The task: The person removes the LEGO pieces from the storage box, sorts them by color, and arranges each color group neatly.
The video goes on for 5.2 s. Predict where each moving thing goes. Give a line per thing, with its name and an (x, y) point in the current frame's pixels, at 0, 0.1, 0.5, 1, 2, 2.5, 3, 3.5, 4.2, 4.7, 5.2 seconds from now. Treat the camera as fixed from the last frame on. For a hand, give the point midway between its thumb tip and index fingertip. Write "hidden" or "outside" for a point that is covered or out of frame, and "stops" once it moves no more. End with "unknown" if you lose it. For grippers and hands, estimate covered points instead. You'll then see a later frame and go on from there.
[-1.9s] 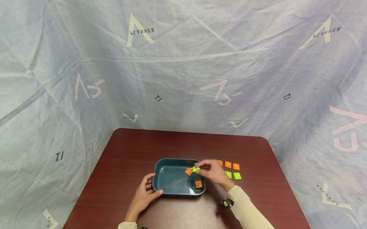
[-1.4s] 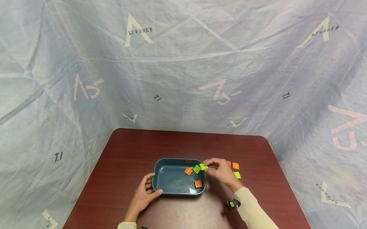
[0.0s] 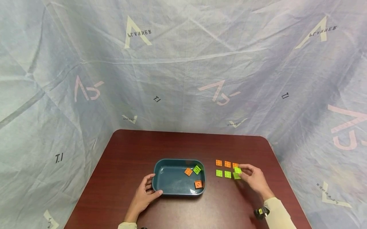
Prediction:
green square LEGO plate: (238, 170) (240, 170) (245, 172) (245, 175) stops
right hand: (240, 170) (242, 171) (247, 172) (248, 176) (248, 173) (244, 169) (230, 168) (211, 171) (196, 171) (189, 171) (188, 170)

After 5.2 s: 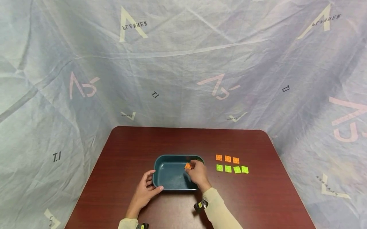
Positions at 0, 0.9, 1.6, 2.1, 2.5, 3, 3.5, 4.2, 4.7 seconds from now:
orange square LEGO plate: (188, 167) (185, 167) (185, 164) (189, 161) (194, 161) (201, 158) (215, 158) (229, 156) (237, 159)
right hand: (188, 166) (185, 167) (186, 165) (190, 162) (195, 161) (204, 159) (217, 158) (231, 157) (239, 159)

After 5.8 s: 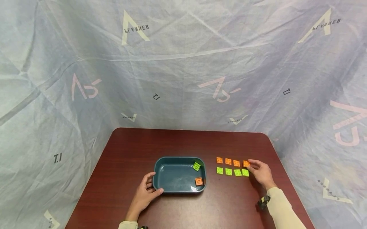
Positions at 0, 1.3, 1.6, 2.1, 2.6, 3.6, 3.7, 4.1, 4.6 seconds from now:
right hand: (249, 165) (248, 165) (249, 164) (248, 161) (235, 162) (203, 167) (200, 167) (195, 166) (194, 164)

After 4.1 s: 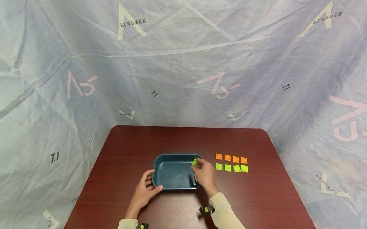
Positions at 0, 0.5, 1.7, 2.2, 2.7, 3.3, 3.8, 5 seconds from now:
green square LEGO plate: (195, 163) (195, 163) (189, 163) (186, 164) (186, 163) (186, 161) (187, 159) (199, 159)
right hand: (194, 163) (193, 161) (188, 161) (186, 163) (185, 162) (186, 161) (188, 159) (201, 159)

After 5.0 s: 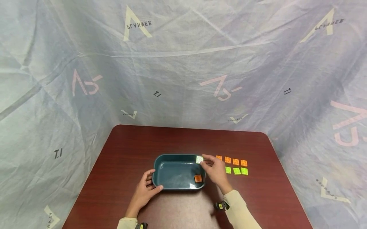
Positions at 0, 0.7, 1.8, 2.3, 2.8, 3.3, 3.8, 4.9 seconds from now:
green square LEGO plate: (200, 160) (211, 160) (238, 165) (247, 167) (253, 169) (253, 172) (254, 172) hidden
right hand: (201, 160) (213, 161) (241, 165) (250, 166) (256, 169) (256, 171) (257, 171) (245, 164)

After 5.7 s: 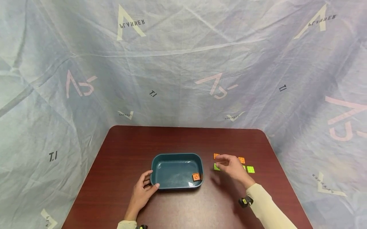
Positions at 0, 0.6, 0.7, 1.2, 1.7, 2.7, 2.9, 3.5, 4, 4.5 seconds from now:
orange square LEGO plate: (196, 177) (196, 177) (196, 177) (196, 177) (196, 177) (192, 184) (193, 185) (191, 182) (186, 177) (184, 172)
right hand: (216, 163) (198, 169) (196, 169) (189, 171) (190, 174) (190, 182) (190, 183) (188, 179) (186, 175) (183, 172)

